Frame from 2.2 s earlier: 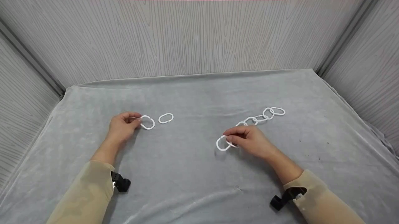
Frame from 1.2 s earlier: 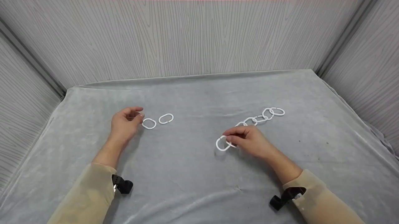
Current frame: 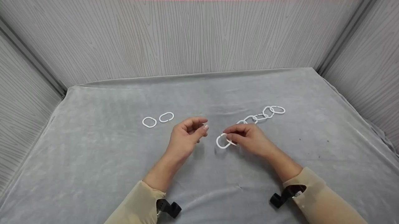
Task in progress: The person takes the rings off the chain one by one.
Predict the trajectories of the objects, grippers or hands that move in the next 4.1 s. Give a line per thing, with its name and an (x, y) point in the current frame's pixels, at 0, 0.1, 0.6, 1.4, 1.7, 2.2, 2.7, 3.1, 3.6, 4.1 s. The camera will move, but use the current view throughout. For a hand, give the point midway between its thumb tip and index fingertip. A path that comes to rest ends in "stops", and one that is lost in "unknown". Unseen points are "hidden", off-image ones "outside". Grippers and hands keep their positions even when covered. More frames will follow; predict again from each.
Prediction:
left hand: (206, 122) (207, 126) (210, 134) (213, 137) (213, 137) (213, 138) (213, 138) (212, 138) (210, 137) (209, 136)

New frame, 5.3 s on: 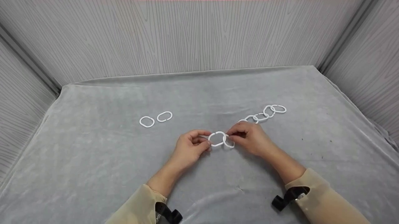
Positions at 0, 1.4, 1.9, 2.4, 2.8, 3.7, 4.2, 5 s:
white plastic ring: (217, 139) (215, 134) (212, 132) (210, 129) (209, 129) (211, 131) (215, 137) (217, 141)
white plastic ring: (229, 141) (228, 137) (225, 136) (223, 134) stops
left hand: (208, 137) (207, 133) (204, 130) (202, 128) (200, 128) (202, 128) (207, 133) (210, 135)

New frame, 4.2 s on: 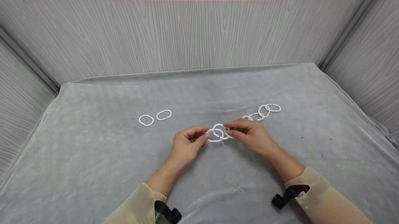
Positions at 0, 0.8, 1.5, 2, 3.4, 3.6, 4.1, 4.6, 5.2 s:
white plastic ring: (214, 135) (217, 139) (217, 141) (217, 142) (218, 145) stops
left hand: (206, 131) (210, 134) (211, 135) (212, 136) (215, 140) stops

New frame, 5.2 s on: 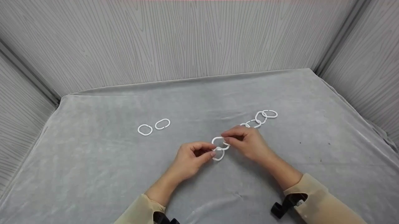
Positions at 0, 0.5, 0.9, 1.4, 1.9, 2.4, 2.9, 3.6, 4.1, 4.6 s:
white plastic ring: (218, 154) (218, 154) (218, 154) (220, 156) (225, 158) (222, 152) (207, 135) (172, 126) (162, 131) (162, 135)
left hand: (214, 148) (214, 148) (215, 150) (216, 153) (217, 153) (213, 147) (197, 133) (163, 124) (153, 128) (153, 133)

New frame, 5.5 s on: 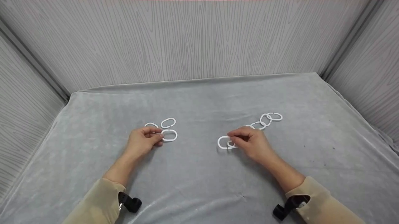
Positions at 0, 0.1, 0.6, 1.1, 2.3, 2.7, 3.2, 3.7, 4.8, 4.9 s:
left hand: (161, 131) (161, 131) (161, 131) (170, 129) (214, 136) (216, 138) (218, 140) (218, 141) (214, 138) (213, 137)

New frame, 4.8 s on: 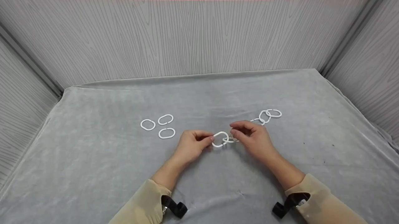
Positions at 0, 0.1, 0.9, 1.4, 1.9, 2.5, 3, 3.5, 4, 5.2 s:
white plastic ring: (220, 139) (219, 138) (215, 133) stops

